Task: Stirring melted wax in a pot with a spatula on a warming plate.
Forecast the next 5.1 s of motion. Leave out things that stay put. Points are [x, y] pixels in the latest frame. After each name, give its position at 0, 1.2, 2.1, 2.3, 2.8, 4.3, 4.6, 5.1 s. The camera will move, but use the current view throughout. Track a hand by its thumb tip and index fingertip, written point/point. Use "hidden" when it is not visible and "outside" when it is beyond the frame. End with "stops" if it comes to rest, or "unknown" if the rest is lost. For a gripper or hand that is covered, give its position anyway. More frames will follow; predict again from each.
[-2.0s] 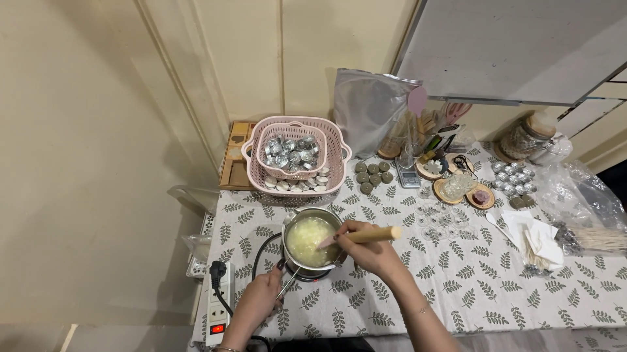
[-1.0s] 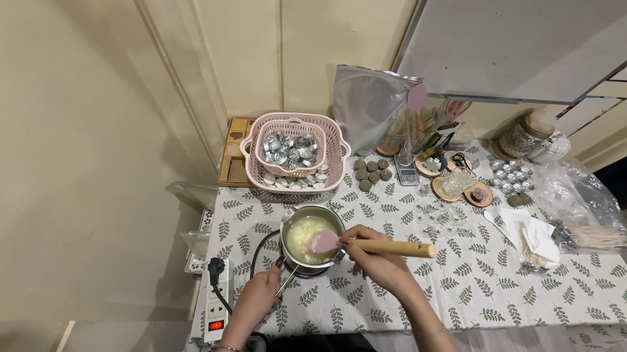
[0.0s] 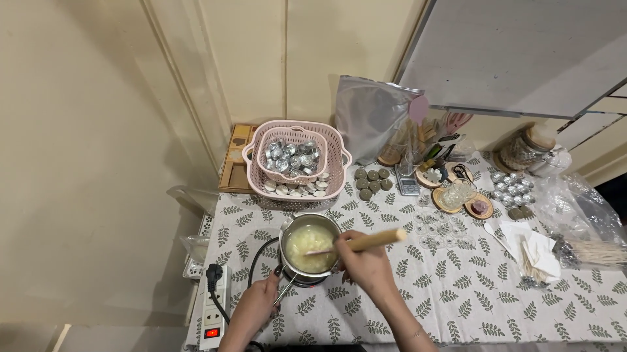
pink silicone spatula with wooden handle: [356, 244] [385, 248] [381, 243] [380, 249] [384, 251] [373, 252] stops
right hand: [340, 241]/[336, 245] [361, 242]/[360, 245] [356, 240]/[356, 244] [356, 244]/[356, 250] [360, 243]/[359, 246] [354, 247]/[351, 251] [362, 243]/[361, 243] [358, 247]/[357, 249]

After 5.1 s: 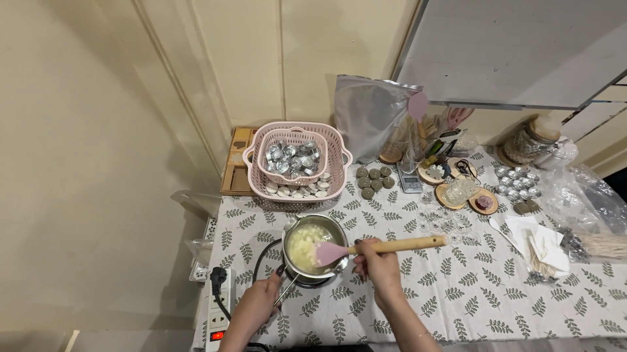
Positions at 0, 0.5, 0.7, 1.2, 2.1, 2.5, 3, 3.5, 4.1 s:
right hand: [361, 246]/[360, 249] [361, 236]/[360, 236] [362, 238]/[359, 238] [363, 240]/[360, 241] [366, 237]/[364, 237] [358, 249]/[356, 250] [361, 240]/[359, 242] [361, 245]/[359, 247] [359, 251]/[355, 253]

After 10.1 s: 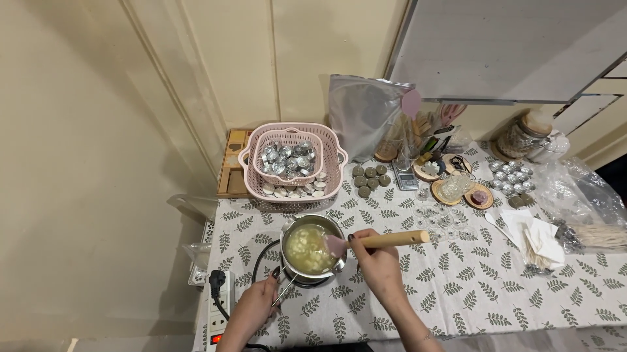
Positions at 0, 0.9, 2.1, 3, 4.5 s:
pink silicone spatula with wooden handle: [376, 241] [378, 248] [371, 240] [377, 240] [360, 214]
right hand: [354, 240]/[353, 243] [353, 244]/[352, 246] [352, 238]/[348, 240] [354, 237]/[352, 237] [346, 218]/[347, 225]

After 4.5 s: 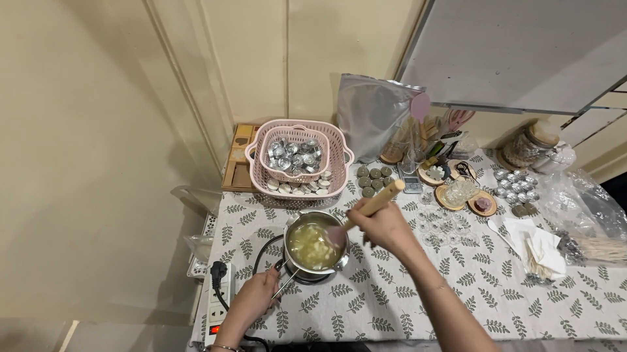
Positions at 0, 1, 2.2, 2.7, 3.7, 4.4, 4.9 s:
pink silicone spatula with wooden handle: [365, 210] [373, 229] [378, 239] [359, 239] [365, 234] stops
right hand: [352, 213]/[352, 221] [365, 226]/[363, 232] [371, 234]/[368, 239] [348, 238]/[344, 240] [354, 231]/[350, 233] [356, 232]/[351, 238] [357, 231]/[353, 238]

